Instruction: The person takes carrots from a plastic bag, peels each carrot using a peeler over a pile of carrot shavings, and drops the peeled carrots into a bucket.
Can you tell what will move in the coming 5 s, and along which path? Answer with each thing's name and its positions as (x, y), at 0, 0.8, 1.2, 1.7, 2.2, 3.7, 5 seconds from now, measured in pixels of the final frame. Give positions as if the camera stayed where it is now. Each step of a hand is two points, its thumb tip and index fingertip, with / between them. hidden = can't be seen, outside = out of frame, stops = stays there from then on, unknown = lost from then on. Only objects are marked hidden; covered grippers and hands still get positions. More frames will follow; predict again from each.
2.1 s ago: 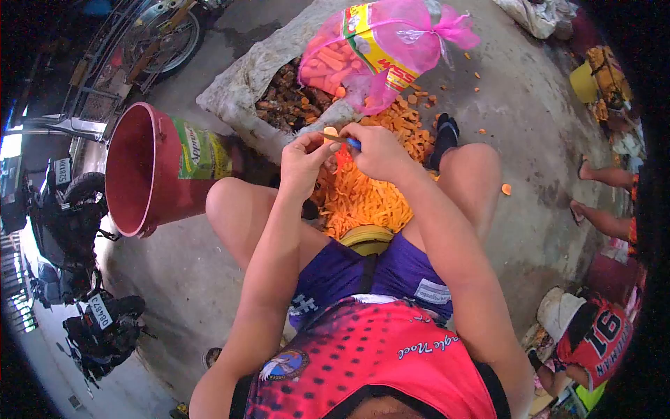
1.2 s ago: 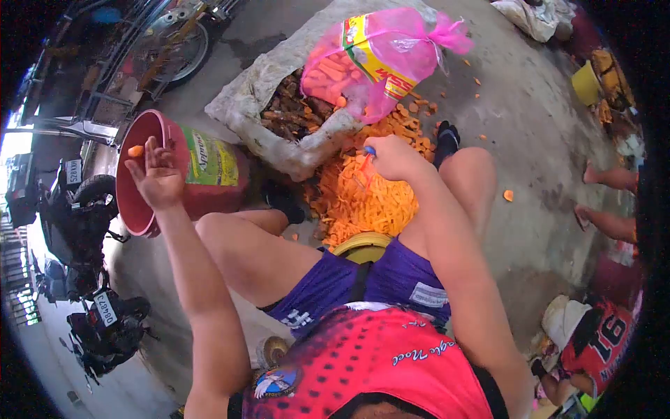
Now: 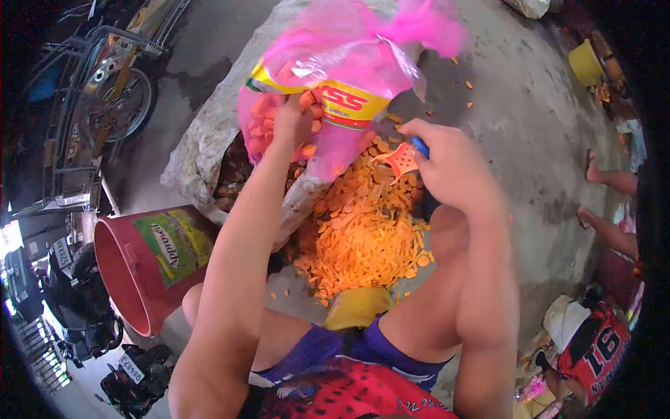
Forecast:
blue-handled knife: (410, 140) (430, 161) (412, 164) (399, 173) (331, 298) (340, 274) (318, 285)
orange Y-shaped peeler: (399, 159) (420, 180) (410, 182) (393, 201) (299, 317) (304, 289) (299, 304)
thick carrot piece: hidden hidden hidden (319, 182) (265, 325) (272, 332) (275, 328)
left hand: (309, 104)/(307, 92) (333, 116)/(328, 106) (330, 104)/(325, 100) (327, 193)/(318, 174) (278, 343)/(263, 301) (266, 353)/(268, 305) (268, 352)/(269, 298)
right hand: (420, 148)/(405, 131) (439, 167)/(428, 156) (427, 170)/(416, 159) (414, 186)/(398, 170) (305, 323)/(303, 293) (302, 292)/(312, 266) (296, 307)/(300, 283)

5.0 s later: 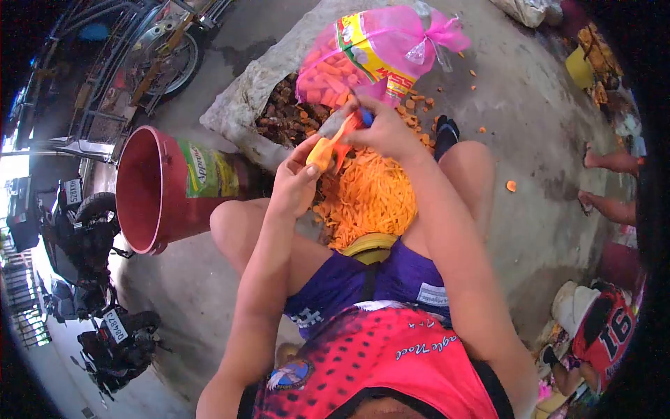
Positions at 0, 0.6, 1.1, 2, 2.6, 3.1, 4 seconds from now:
blue-handled knife: (363, 113) (373, 110) (374, 107) (376, 112) (366, 113) (369, 109) (361, 149)
orange Y-shaped peeler: (344, 136) (344, 131) (345, 122) (341, 132) (340, 135) (343, 128) (357, 167)
thick carrot piece: (319, 155) (306, 152) (316, 159) (308, 155) (315, 154) (298, 147) (322, 171)
left hand: (311, 168)/(316, 137) (293, 158)/(306, 133) (310, 172)/(316, 141) (301, 163)/(309, 136) (304, 166)/(314, 135) (272, 149)/(310, 135) (337, 179)/(327, 171)
right hand: (342, 138)/(349, 113) (347, 131)/(355, 110) (346, 123)/(355, 104) (345, 130)/(353, 110) (338, 136)/(346, 117) (352, 124)/(357, 106) (368, 158)/(364, 150)

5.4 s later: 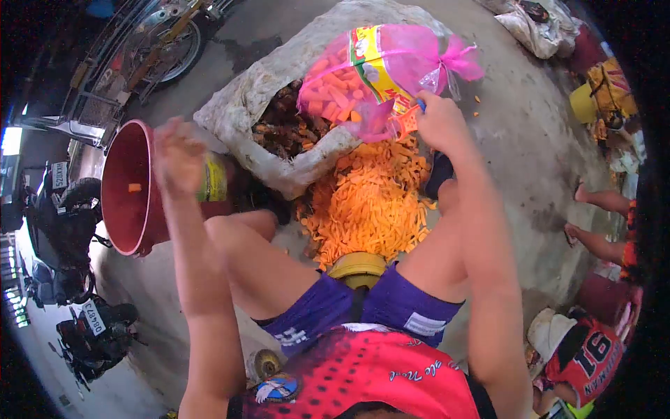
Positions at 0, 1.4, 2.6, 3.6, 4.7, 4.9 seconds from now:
blue-handled knife: (420, 104) (353, 147) (387, 142) (370, 160) (357, 175) (370, 156)
orange Y-shaped peeler: (407, 120) (347, 166) (356, 156) (340, 174) (337, 195) (348, 169)
slender carrot piece: hidden (336, 148) (322, 189) (318, 190) (324, 192) (336, 158)
left hand: (160, 131)/(181, 119) (341, 151)/(341, 159) (318, 175)/(333, 168) (312, 173)/(332, 170) (321, 172)/(342, 170) (318, 172)/(337, 171)
right hand: (421, 112)/(418, 99) (361, 156)/(353, 144) (361, 158)/(370, 135) (350, 173)/(358, 155) (341, 192)/(346, 170) (352, 169)/(358, 150)

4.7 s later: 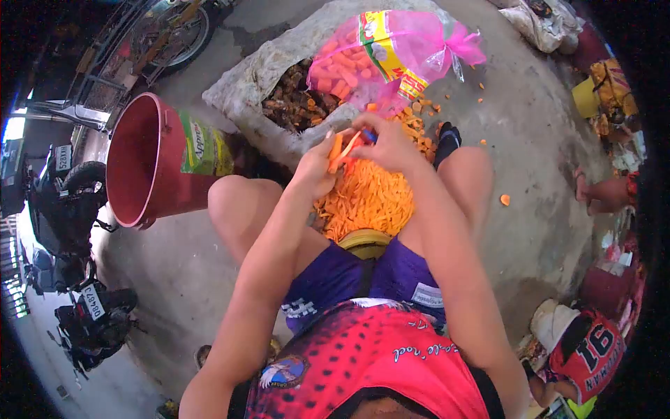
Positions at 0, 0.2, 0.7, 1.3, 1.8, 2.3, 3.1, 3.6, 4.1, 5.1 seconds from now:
blue-handled knife: (368, 134) (381, 117) (375, 131) (384, 116) (373, 125) (392, 108) (378, 132) (353, 133) (352, 136) (442, 48)
orange Y-shaped peeler: (349, 153) (360, 129) (356, 153) (360, 135) (350, 145) (366, 123) (359, 144) (341, 152) (341, 152) (390, 52)
slender carrot piece: (336, 151) (347, 123) (349, 138) (345, 137) (338, 142) (336, 148) (329, 144) (333, 131) (332, 131) hidden
left hand: (333, 131)/(354, 131) (330, 136)/(348, 136) (330, 130)/(346, 128) (339, 129)/(344, 129) (331, 128)/(341, 122) (333, 132)/(341, 129) (319, 119)/(334, 124) (319, 105)/(324, 120) (317, 109)/(325, 119) (340, 21)/(355, 18)
right hand: (353, 150)/(358, 130) (364, 129)/(370, 111) (363, 152)/(363, 126) (368, 132)/(375, 116) (356, 143)/(362, 123) (371, 119)/(382, 102) (369, 144)/(380, 129) (336, 140)/(350, 138) (332, 137)/(359, 147) (409, 51)/(410, 49)

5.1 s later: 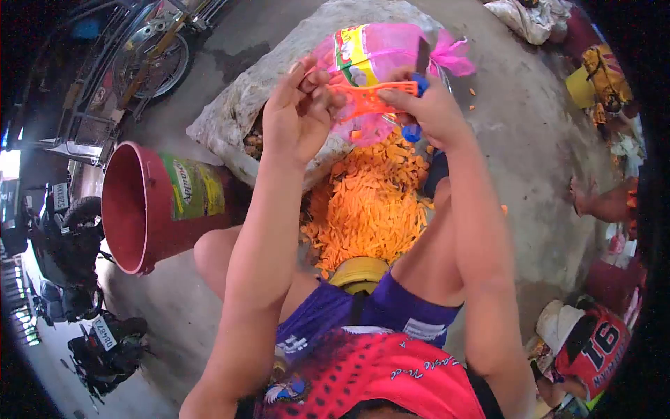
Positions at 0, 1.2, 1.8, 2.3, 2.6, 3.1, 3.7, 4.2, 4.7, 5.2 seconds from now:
blue-handled knife: (420, 84) (417, 86) (399, 96) (397, 104) (382, 143) (350, 163) (375, 145) (354, 172) (377, 141) (356, 173)
orange Y-shaped peeler: (358, 100) (408, 101) (393, 114) (376, 126) (336, 176) (328, 190) (348, 164) (332, 194) (350, 158) (331, 195)
stubby carrot piece: hidden (335, 122) (347, 137) (327, 133) (301, 170) (315, 194) (318, 195) (315, 194) (314, 199) (315, 202)
left hand: (296, 71)/(314, 62) (336, 124)/(330, 125) (348, 146)/(341, 132) (321, 140)/(328, 120) (295, 166)/(313, 148) (307, 183)/(319, 164) (309, 181)/(326, 169) (307, 178)/(326, 169) (306, 182)/(324, 176) (310, 179)/(330, 174)
right hand: (381, 95)/(382, 88) (415, 96)/(414, 85) (403, 108)/(402, 96) (387, 117)/(388, 103) (355, 164)/(349, 152) (337, 189)/(340, 155) (352, 163)/(362, 136) (341, 185)/(347, 158) (357, 160)/(365, 130) (338, 195)/(342, 169)

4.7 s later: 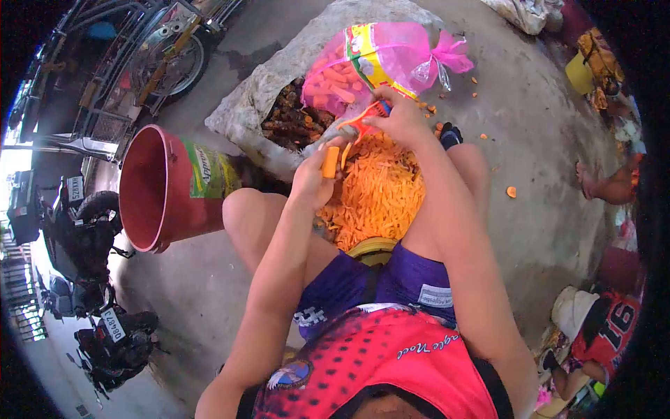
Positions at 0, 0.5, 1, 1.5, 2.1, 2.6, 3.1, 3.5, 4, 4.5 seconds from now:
blue-handled knife: (384, 106) (367, 132) (377, 121) (375, 123) (360, 132) (365, 130) (378, 129) (353, 152) (367, 151) (335, 157)
orange Y-shaped peeler: (361, 122) (345, 153) (352, 138) (351, 141) (345, 156) (347, 151) (361, 144) (352, 167) (360, 170) (336, 169)
stubby carrot piece: (330, 161) (331, 161) (329, 165) (333, 170) (334, 159) (330, 162) (332, 168) (339, 150) (321, 153) (326, 146)
left hand: (322, 145)/(339, 140) (326, 140)/(344, 137) (324, 145)/(345, 143) (328, 147)/(347, 147) (328, 140)/(348, 138) (320, 140)/(344, 138) (330, 150)/(342, 149) (342, 154)/(340, 151) (324, 143)/(323, 140) (312, 132)/(322, 135)
right hand: (367, 122)/(374, 97) (352, 152)/(354, 129) (357, 143)/(360, 121) (358, 139)/(364, 115) (352, 153)/(353, 129) (352, 153)/(354, 127) (372, 137)/(371, 123) (364, 158)/(354, 147) (371, 159)/(362, 152) (343, 156)/(339, 143)

